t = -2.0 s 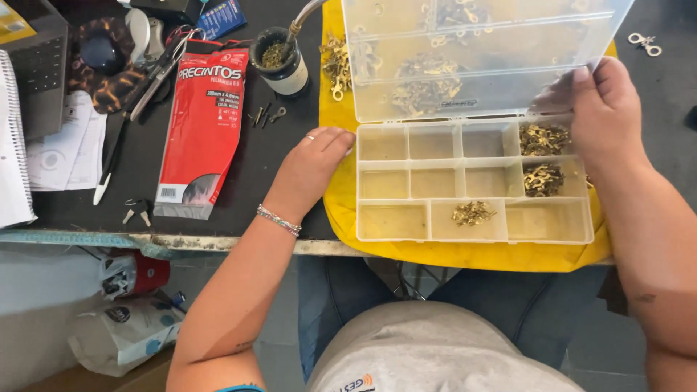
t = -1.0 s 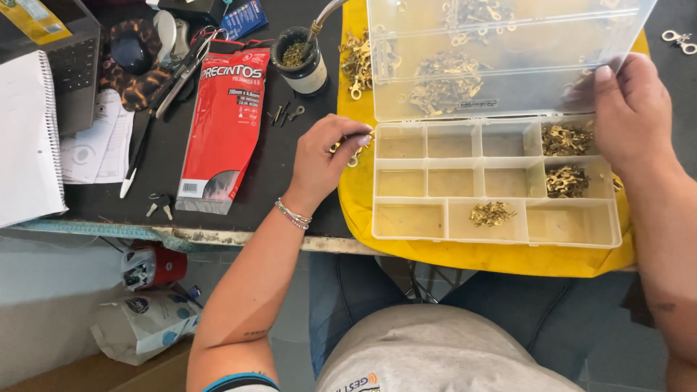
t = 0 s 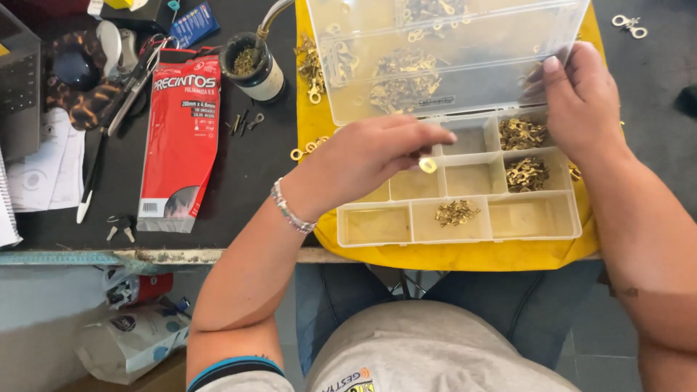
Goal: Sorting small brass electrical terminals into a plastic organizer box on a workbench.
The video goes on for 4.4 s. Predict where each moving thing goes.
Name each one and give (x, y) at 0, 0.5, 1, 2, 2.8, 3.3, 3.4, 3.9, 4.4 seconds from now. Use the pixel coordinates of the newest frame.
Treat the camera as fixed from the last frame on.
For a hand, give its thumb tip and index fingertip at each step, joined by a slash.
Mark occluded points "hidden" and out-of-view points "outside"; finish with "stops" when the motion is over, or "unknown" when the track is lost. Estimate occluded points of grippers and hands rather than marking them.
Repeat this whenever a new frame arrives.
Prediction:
clear plastic organizer box: (452, 115) (458, 117) (461, 112) (464, 114) (465, 112) (468, 109) (469, 110) (455, 116) (452, 122)
brass ring terminal: (428, 164) (343, 212) (355, 142) (349, 155) stops
left hand: (418, 161)/(449, 144) (324, 212)/(342, 191) (342, 146)/(358, 111) (321, 130)/(319, 98) (305, 133)/(308, 100) (313, 126)/(311, 100) (332, 132)/(333, 110) (350, 143)/(359, 129) (318, 166)/(318, 141)
right hand: (553, 62)/(547, 74) (549, 59)/(552, 63) (559, 54)/(565, 66) (558, 52)/(558, 63) (560, 54)/(557, 44) (531, 69)/(546, 48) (532, 71)/(558, 26) (419, 150)/(406, 123) (382, 160)/(364, 147)

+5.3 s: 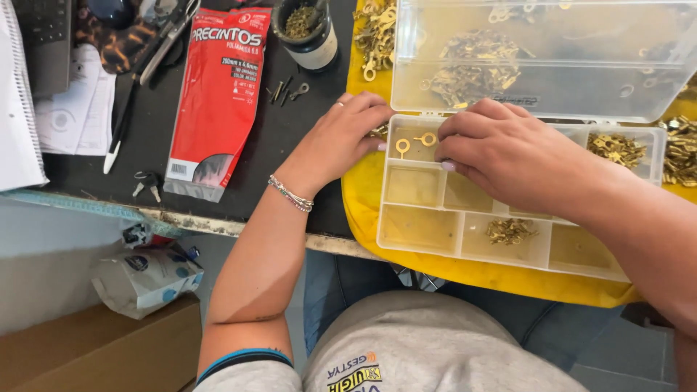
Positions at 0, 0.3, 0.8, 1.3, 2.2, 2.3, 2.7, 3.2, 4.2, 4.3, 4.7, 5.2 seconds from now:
bunch of brass ring terminals: (379, 132) (386, 127) (367, 108) (370, 113) (416, 111) (423, 113) (397, 101) (414, 118) (426, 119) (427, 120) (404, 102) (422, 114)
left hand: (383, 146)/(392, 121) (384, 133)/(393, 116) (374, 112)/(378, 103) (382, 115)/(385, 95) (436, 120)/(442, 105) (433, 120)/(440, 106) (419, 102)/(428, 91) (428, 122)/(440, 113) (437, 124)/(447, 92) (436, 125)/(447, 94) (421, 107)/(430, 79) (438, 120)/(445, 101)
right hand: (448, 168)/(438, 158) (454, 171)/(441, 158) (457, 167)/(442, 155) (449, 155)/(436, 137) (451, 131)/(455, 119) (455, 121)/(461, 117) (449, 137)/(452, 120) (448, 144)/(448, 122) (455, 123)/(451, 112) (458, 119)/(456, 108) (449, 134)/(452, 122) (451, 128)/(456, 123)

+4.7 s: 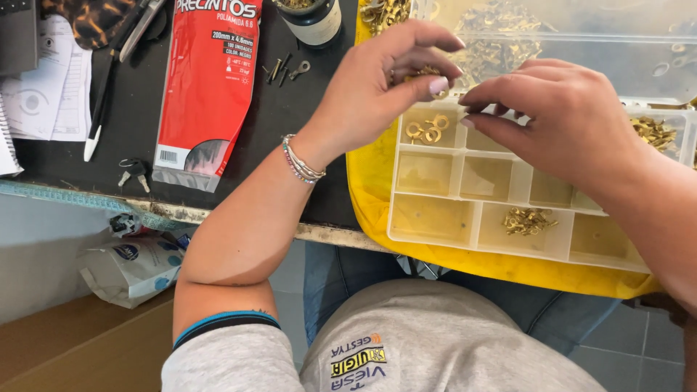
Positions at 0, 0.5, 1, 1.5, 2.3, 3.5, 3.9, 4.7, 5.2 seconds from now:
bunch of brass ring terminals: (427, 78) (443, 93) (446, 88) (433, 74) (439, 92) (435, 98) (446, 120) (431, 132) (431, 132)
left hand: (444, 85)/(456, 52) (463, 99)/(474, 77) (456, 102)/(460, 64) (453, 93)/(453, 33) (454, 107)/(464, 36) (441, 79)/(468, 51) (462, 110)/(491, 54) (448, 92)/(469, 30) (450, 144)/(504, 53)
right hand: (467, 116)/(472, 103) (471, 110)/(477, 104) (479, 101)/(489, 106) (480, 98)/(490, 102) (471, 112)/(475, 91) (469, 116)/(473, 94) (473, 111)/(474, 101) (473, 108)/(474, 94) (469, 131)/(465, 119)

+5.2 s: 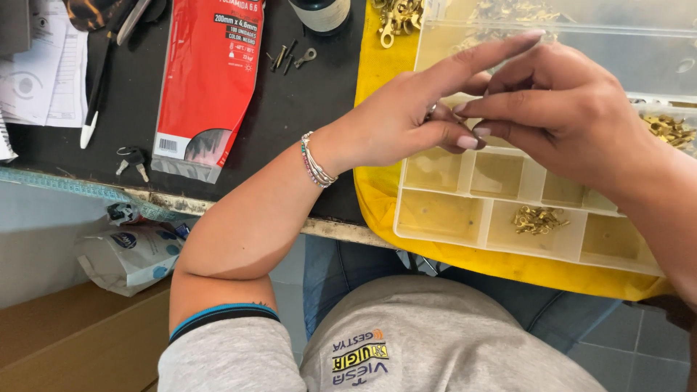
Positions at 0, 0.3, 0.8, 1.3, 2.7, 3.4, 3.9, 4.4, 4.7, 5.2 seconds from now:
brass ring terminal: hidden hidden hidden hidden hidden hidden hidden hidden (375, 107) (396, 90)
left hand: (461, 139)/(524, 43) (473, 132)/(501, 51) (393, 123)/(408, 78) (370, 97)/(389, 87) (375, 112)/(378, 81) (354, 131)/(367, 116) (356, 125)/(370, 101) (356, 121)/(375, 103) (357, 124)/(371, 104) (389, 89)/(390, 80)
right hand: (481, 125)/(477, 112) (478, 122)/(480, 111) (478, 118)/(471, 99) (476, 120)/(468, 106) (485, 98)/(488, 87) (485, 112)/(482, 94) (484, 111)/(481, 94) (483, 113)/(479, 96) (483, 115)/(478, 98) (478, 122)/(474, 101)

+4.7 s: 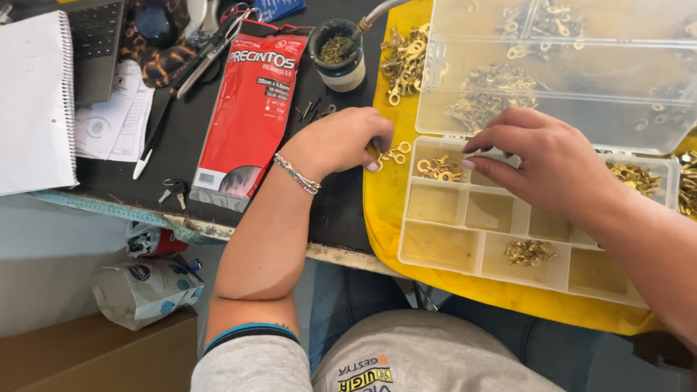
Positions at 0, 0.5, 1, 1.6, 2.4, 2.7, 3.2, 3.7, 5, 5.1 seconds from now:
brass ring terminal: (383, 156) (399, 142) (426, 139) hidden hidden hidden hidden hidden hidden hidden
brass ring terminal: hidden hidden hidden (387, 156) (387, 156) (387, 156) (391, 152) (399, 132) hidden hidden
left hand: (367, 169)/(380, 153) (394, 142)/(395, 134) (427, 147)/(433, 129) (368, 150)/(376, 147) (420, 135)/(417, 136) (401, 128)/(405, 119) (376, 146)/(383, 145) (387, 119)/(389, 120) (383, 155)/(388, 142) (387, 152)/(389, 143)

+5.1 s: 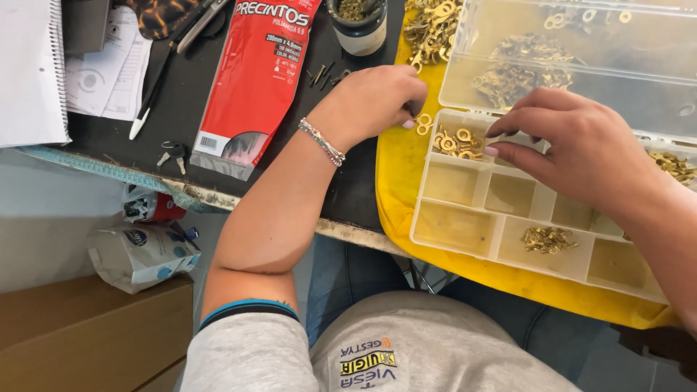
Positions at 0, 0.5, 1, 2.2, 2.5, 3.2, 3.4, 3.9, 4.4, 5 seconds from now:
clear plastic organizer box: (563, 133) (563, 133) (563, 133) (563, 133) (563, 133) (563, 133) (563, 133) (563, 133) (578, 139) (539, 136)
brass ring terminal: (423, 119) (437, 93) hidden hidden hidden hidden hidden hidden hidden hidden
brass ring terminal: (423, 130) (423, 130) (423, 130) (429, 111) (463, 134) hidden hidden hidden hidden hidden
left hand: (404, 126)/(408, 116) (420, 84)/(419, 81) (444, 123)/(443, 103) (431, 104)/(438, 94) (467, 129)/(481, 117) (471, 149)/(471, 131) (472, 183)/(468, 158) (472, 128)/(486, 83) (473, 118)/(475, 5) (436, 119)/outside
right hand: (494, 150)/(493, 135) (494, 151)/(493, 135) (509, 128)/(509, 111) (504, 133)/(504, 122) (505, 134)/(502, 121) (504, 136)/(503, 123) (504, 134)/(503, 123) (532, 111)/(538, 98) outside (691, 229)/(684, 201)

